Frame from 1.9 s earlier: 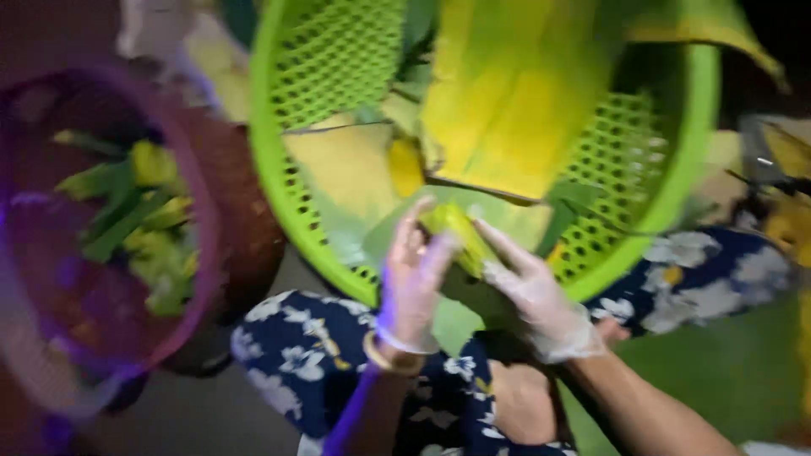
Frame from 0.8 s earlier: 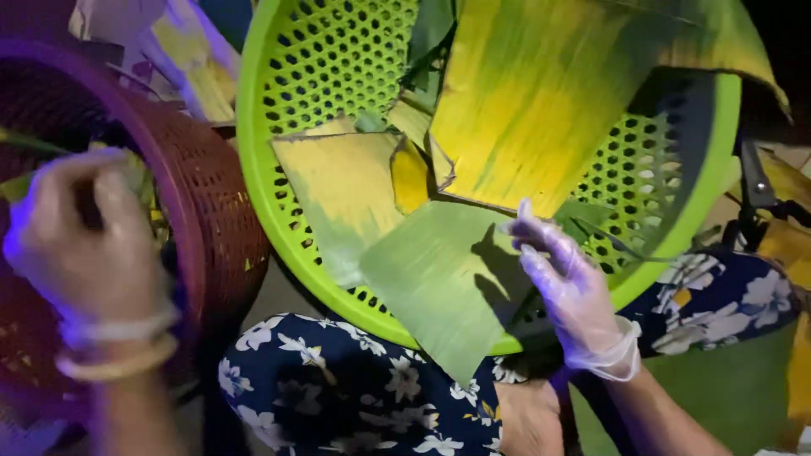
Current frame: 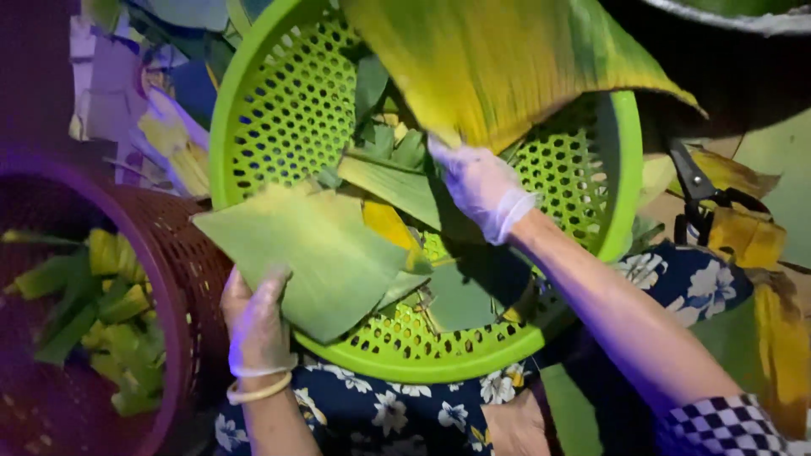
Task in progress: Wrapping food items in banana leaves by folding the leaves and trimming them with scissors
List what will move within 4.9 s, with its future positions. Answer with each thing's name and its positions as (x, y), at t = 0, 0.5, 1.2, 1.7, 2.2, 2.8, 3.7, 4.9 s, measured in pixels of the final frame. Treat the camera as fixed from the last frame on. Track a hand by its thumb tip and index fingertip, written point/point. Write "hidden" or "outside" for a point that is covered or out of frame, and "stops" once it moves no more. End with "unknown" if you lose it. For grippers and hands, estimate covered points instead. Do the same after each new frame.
green banana leaf wrapper: (308, 257) (361, 208) (349, 207) (425, 306) (397, 249) (377, 258) (346, 287) (354, 284)
square yellow-green banana leaf wrapper: (456, 63) (459, 62) (456, 129) stops
left hand: (286, 267)/(267, 245) (333, 287)/(333, 262) (322, 257)/(324, 240) (443, 305)/(437, 254) (403, 275)/(400, 252) (383, 299)/(386, 276) (354, 268)/(360, 261) (386, 266)/(386, 285)
right hand: (445, 163)/(422, 140) (449, 158)/(458, 166) (369, 248)/(367, 218) (409, 254)/(403, 203) (414, 265)/(411, 251) (404, 302)/(408, 280) (426, 298)/(419, 274) (434, 311)/(431, 286)

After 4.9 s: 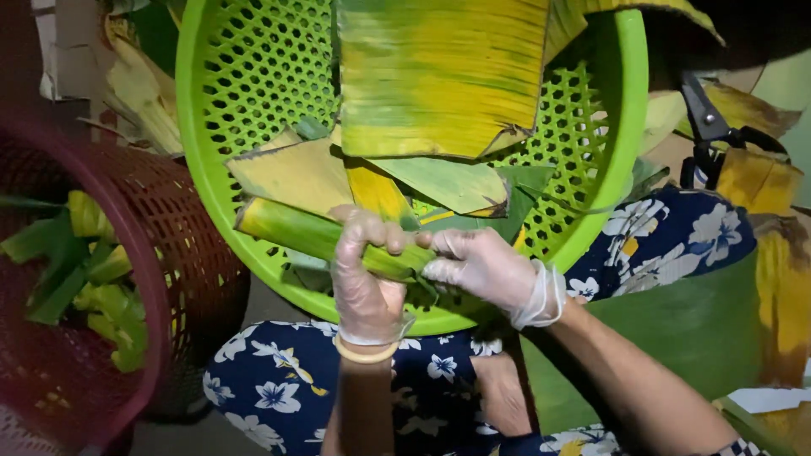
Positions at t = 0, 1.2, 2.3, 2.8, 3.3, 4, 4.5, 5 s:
green banana leaf wrapper: (336, 241) (400, 273) (411, 301) (411, 251) (372, 243) (392, 237) outside (19, 236)
left hand: (365, 220)/(365, 240) (429, 279)/(414, 261) (428, 283)/(433, 230) (371, 229)/(395, 203) (371, 252)/(345, 215) (388, 246)/(359, 205) outside (86, 192)/(101, 200)
right hand: (422, 268)/(419, 243) (432, 253)/(389, 232) (439, 255)/(402, 239) (424, 271)/(420, 223) (415, 268)/(427, 205) (413, 272)/(419, 232) (434, 248)/(439, 212) (429, 248)/(426, 216)

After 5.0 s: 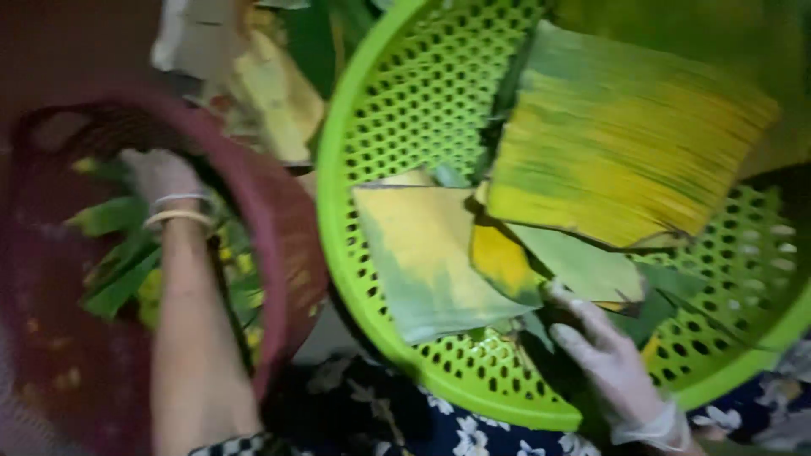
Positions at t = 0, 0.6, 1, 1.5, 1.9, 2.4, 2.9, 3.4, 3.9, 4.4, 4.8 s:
green banana leaf wrapper: (139, 228) (174, 209) stops
square yellow-green banana leaf wrapper: (621, 139) (621, 139) (621, 139) (621, 139) (621, 139) (640, 179) (348, 240) (472, 238) (476, 197) (486, 226) (555, 345)
pale yellow and green leaf piece: (424, 260) (424, 260) (539, 347) (550, 401) (537, 321) (518, 287) (499, 251) stops
small yellow leaf scrap: (503, 261) (503, 261) (503, 261) (503, 261) (503, 261) (503, 261) (503, 261) hidden hidden hidden (501, 207)
left hand: (171, 172)/(181, 182) (426, 224)/(454, 173) (516, 354)/(517, 370) (577, 448)/(562, 428) (517, 376)/(527, 301) (571, 301)/(599, 269) (348, 285)/(300, 268) (401, 269)/(414, 241) (411, 246)/(420, 228) (488, 259)/(439, 230) (500, 323)/(495, 269)
right hand: (558, 333)/(554, 293) (587, 275)/(587, 205) (573, 384)/(585, 327) (625, 424)/(600, 380) (592, 389)/(584, 338) (643, 277)/(632, 297) (587, 188)/(575, 168) (530, 167)/(524, 158) (488, 245)/(492, 202) (471, 264)/(470, 241) (547, 243)/(559, 242)

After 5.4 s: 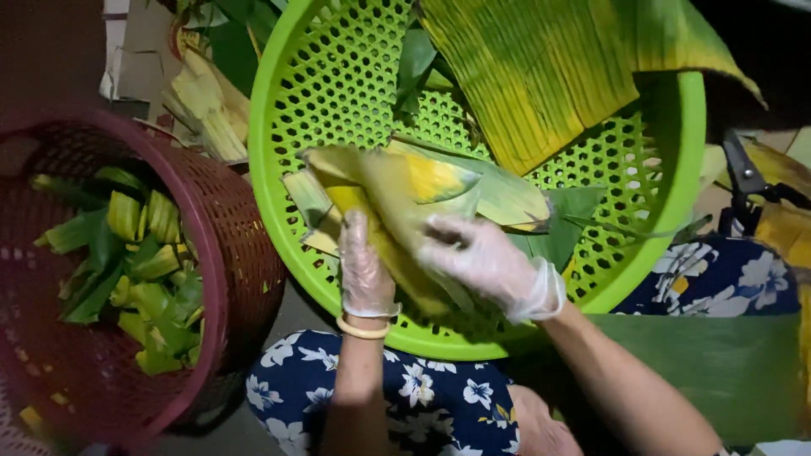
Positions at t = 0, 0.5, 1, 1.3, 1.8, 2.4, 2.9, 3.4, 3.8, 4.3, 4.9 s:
square yellow-green banana leaf wrapper: (387, 228) (367, 245) (377, 238) (386, 250) (367, 289) (372, 260) (403, 263) (396, 251) (458, 311) (459, 316) (65, 221)
left hand: (376, 215)/(385, 202) (398, 253)/(384, 233) (420, 245)/(406, 200) (390, 225)/(413, 243) (356, 257)/(354, 263) (383, 241)/(375, 219) (415, 246)/(416, 231) (468, 260)/(435, 243) (488, 322)/(481, 291) (462, 292)/(449, 255) (16, 210)/(22, 195)
right hand: (415, 264)/(418, 215) (422, 280)/(414, 261) (432, 301)/(418, 239) (451, 291)/(445, 246) (535, 296)/(521, 291) (482, 303)/(468, 279) (490, 296)/(483, 270) (463, 295)/(470, 244) (489, 291)/(460, 280) (480, 288)/(462, 251) (439, 287)/(434, 225)

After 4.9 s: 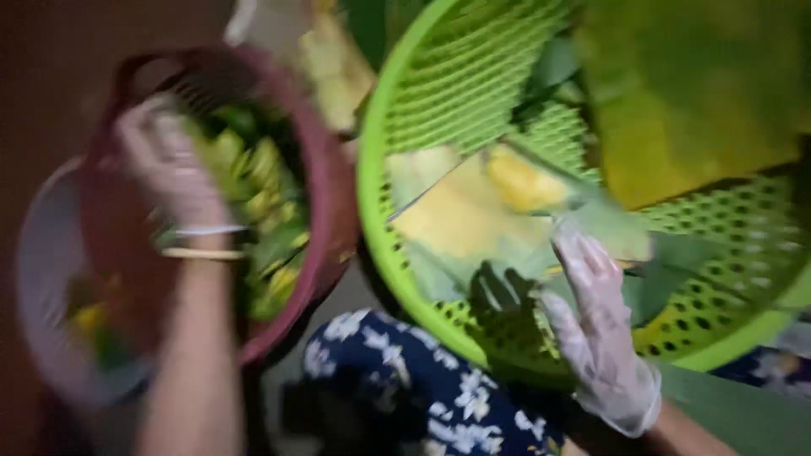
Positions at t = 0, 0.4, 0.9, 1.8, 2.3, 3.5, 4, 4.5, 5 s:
square yellow-green banana leaf wrapper: (203, 146) (224, 155) (247, 165) stops
ribbed yellow-green banana leaf wrapper: (672, 108) (672, 108) (610, 98) (536, 242) (520, 188) (519, 209) (535, 248) (506, 210) (539, 234)
left hand: (168, 126)/(173, 113) (228, 144)/(209, 136) (546, 146)/(509, 116) (487, 230)/(458, 198) (492, 238)/(484, 212) (550, 252)/(555, 230) (532, 247)/(537, 228) (539, 199)/(537, 200) (566, 229)/(576, 220)
right hand: (549, 299)/(559, 237) (663, 120)/(784, 33) (555, 209)/(560, 179) (555, 78)/(524, 51) (581, 182)/(600, 138) (539, 270)/(568, 228) (556, 310)/(542, 251) (577, 283)/(568, 264) (594, 270)/(582, 256)

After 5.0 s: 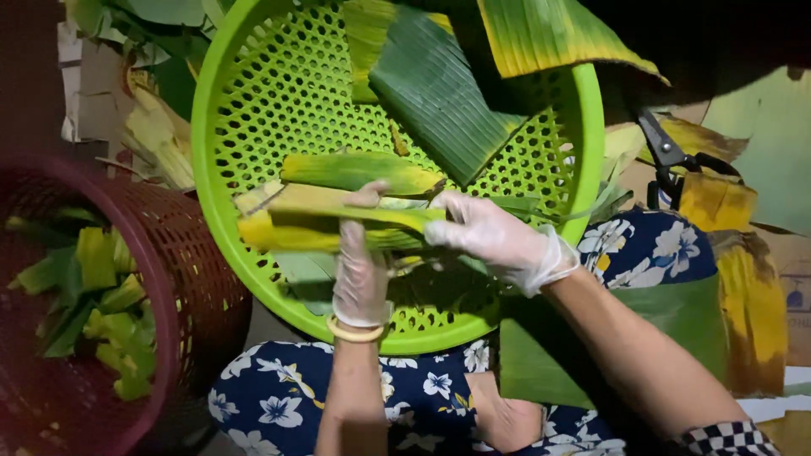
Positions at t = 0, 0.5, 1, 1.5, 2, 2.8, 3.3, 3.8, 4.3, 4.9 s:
ribbed yellow-green banana leaf wrapper: (342, 228) (340, 231) (383, 302) (383, 263) (340, 280) (202, 296) (124, 305) stops
dark green banana leaf piece: (437, 99) (437, 99) (437, 99) (437, 99) (437, 99) (424, 72) (388, 126) (502, 62) (453, 90) (453, 90)
pale yellow and green leaf piece: (299, 237) (299, 237) (299, 237) (299, 237) (299, 237) (299, 237) (330, 213) hidden hidden hidden
curled green and yellow leaf piece: (361, 172) (361, 172) (361, 172) (361, 172) (361, 172) (361, 172) (361, 172) (361, 172) (361, 172) (337, 103)
left hand: (358, 216)/(374, 204) (391, 218)/(365, 236) (411, 280)/(406, 243) (364, 235)/(367, 218) (326, 256)/(282, 240) (129, 279)/(119, 261) (385, 247)/(391, 233) (357, 237)/(345, 212) (403, 238)/(368, 199) (400, 155)/(386, 116)
right hand: (419, 239)/(419, 228) (395, 271)/(403, 222) (417, 254)/(403, 258) (396, 288)/(394, 240) (391, 290)/(389, 246) (448, 163)/(443, 95) (438, 186)/(426, 145) (508, 112)/(527, 40) (423, 251)/(425, 208) (510, 175)/(514, 141)

